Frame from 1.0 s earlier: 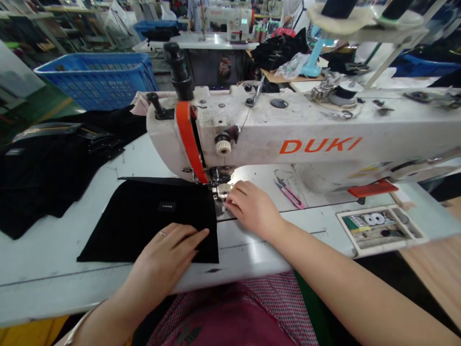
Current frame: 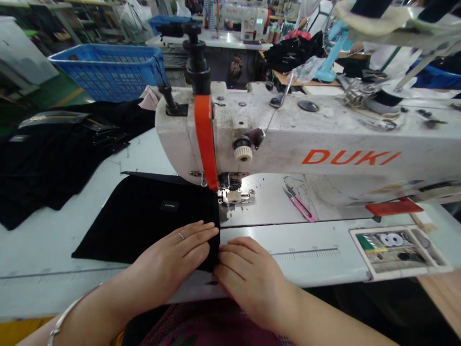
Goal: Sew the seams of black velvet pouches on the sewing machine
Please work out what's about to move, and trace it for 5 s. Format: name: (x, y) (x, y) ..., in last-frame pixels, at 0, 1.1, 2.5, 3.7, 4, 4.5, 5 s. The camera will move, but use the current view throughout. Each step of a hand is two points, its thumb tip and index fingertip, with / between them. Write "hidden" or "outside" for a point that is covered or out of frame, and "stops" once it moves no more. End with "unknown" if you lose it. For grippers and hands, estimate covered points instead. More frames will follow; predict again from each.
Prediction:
black velvet pouch: (155, 220) (159, 211) (153, 176) (160, 250) (162, 273) (173, 273) (173, 257)
left hand: (196, 257)/(214, 250) (202, 259)/(218, 256) (205, 207)/(215, 210) unknown
right hand: (218, 272)/(214, 275) (224, 273)/(216, 270) (222, 230)/(217, 221) (237, 204)/(235, 204) (233, 203)/(233, 202) (224, 224)/(213, 215) (237, 302)/(244, 332)

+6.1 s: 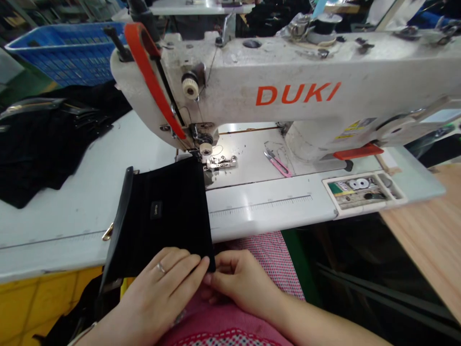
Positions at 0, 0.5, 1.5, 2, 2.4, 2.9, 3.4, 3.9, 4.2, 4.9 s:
black velvet pouch: (162, 216) (163, 216) (161, 200) (162, 177) (155, 162) (149, 146) (144, 140) (154, 220) (156, 224) (148, 209)
left hand: (186, 283)/(209, 267) (190, 280)/(207, 269) (192, 250)/(205, 244) (186, 223)/(205, 218) (189, 198)/(204, 195) (189, 170)/(201, 173) (187, 164)/(198, 166) (190, 189)/(201, 177) (190, 195)/(203, 179) (177, 209)/(207, 202)
right hand: (196, 280)/(205, 282) (198, 285)/(208, 288) (206, 240)/(203, 243) (207, 219)/(201, 218) (208, 201)/(202, 196) (207, 185)/(204, 180) (213, 173)/(212, 176) (222, 169)/(220, 171) (215, 182)/(208, 182) (218, 218)/(210, 221)

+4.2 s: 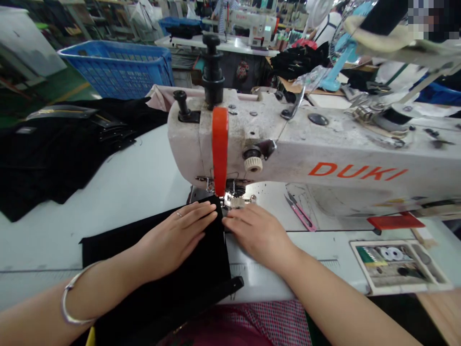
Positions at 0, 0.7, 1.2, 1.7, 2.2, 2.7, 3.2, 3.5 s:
black velvet pouch: (158, 271) (154, 252) (155, 252) (158, 225) (158, 194) (163, 186) (159, 187) (159, 179)
left hand: (200, 232)/(218, 216) (185, 252)/(219, 247) (216, 285)/(222, 254) (213, 260)/(220, 236) (212, 224)/(218, 207) (206, 220)/(213, 216) (213, 212)/(217, 213) (212, 201)/(215, 202)
right hand: (231, 224)/(223, 222) (231, 273)/(221, 275) (234, 270)/(228, 276) (228, 239)/(218, 234) (231, 221)/(218, 209) (230, 212)/(236, 217) (227, 218)/(224, 221) (228, 210)/(219, 208)

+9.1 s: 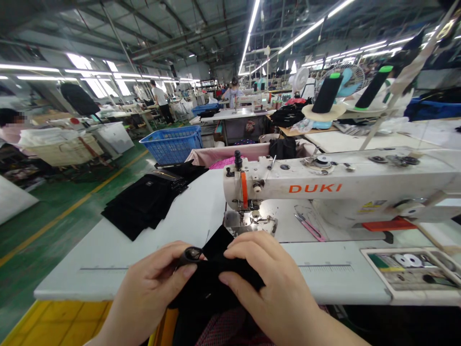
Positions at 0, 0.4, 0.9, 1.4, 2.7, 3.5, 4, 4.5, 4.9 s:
black velvet pouch: (212, 277) (212, 277) (209, 280) (208, 281) (203, 235) stops
right hand: (227, 270)/(226, 260) (230, 269)/(229, 269) (231, 271)/(226, 279) (226, 265)/(224, 263) (243, 237)/(241, 239) (246, 241)/(242, 245) (245, 258)/(242, 256) (258, 272)/(243, 264) (259, 224)/(262, 221)

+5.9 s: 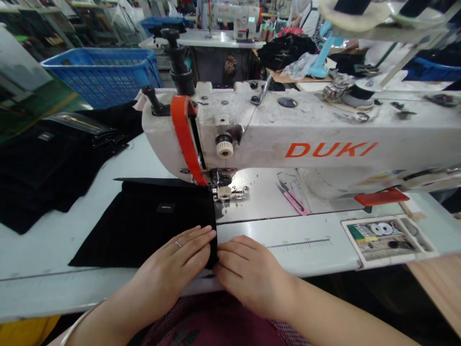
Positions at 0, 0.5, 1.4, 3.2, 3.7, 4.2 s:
black velvet pouch: (150, 224) (149, 210) (153, 204) (145, 165) (148, 201) (153, 262)
left hand: (193, 262)/(215, 250) (194, 244)/(213, 236) (199, 249)/(213, 242) (199, 190)/(207, 193) unknown
right hand: (217, 272)/(215, 275) (215, 256)/(216, 261) (219, 254)/(216, 255) (223, 208)/(217, 206) (234, 206)/(230, 204) (224, 212)/(214, 209)

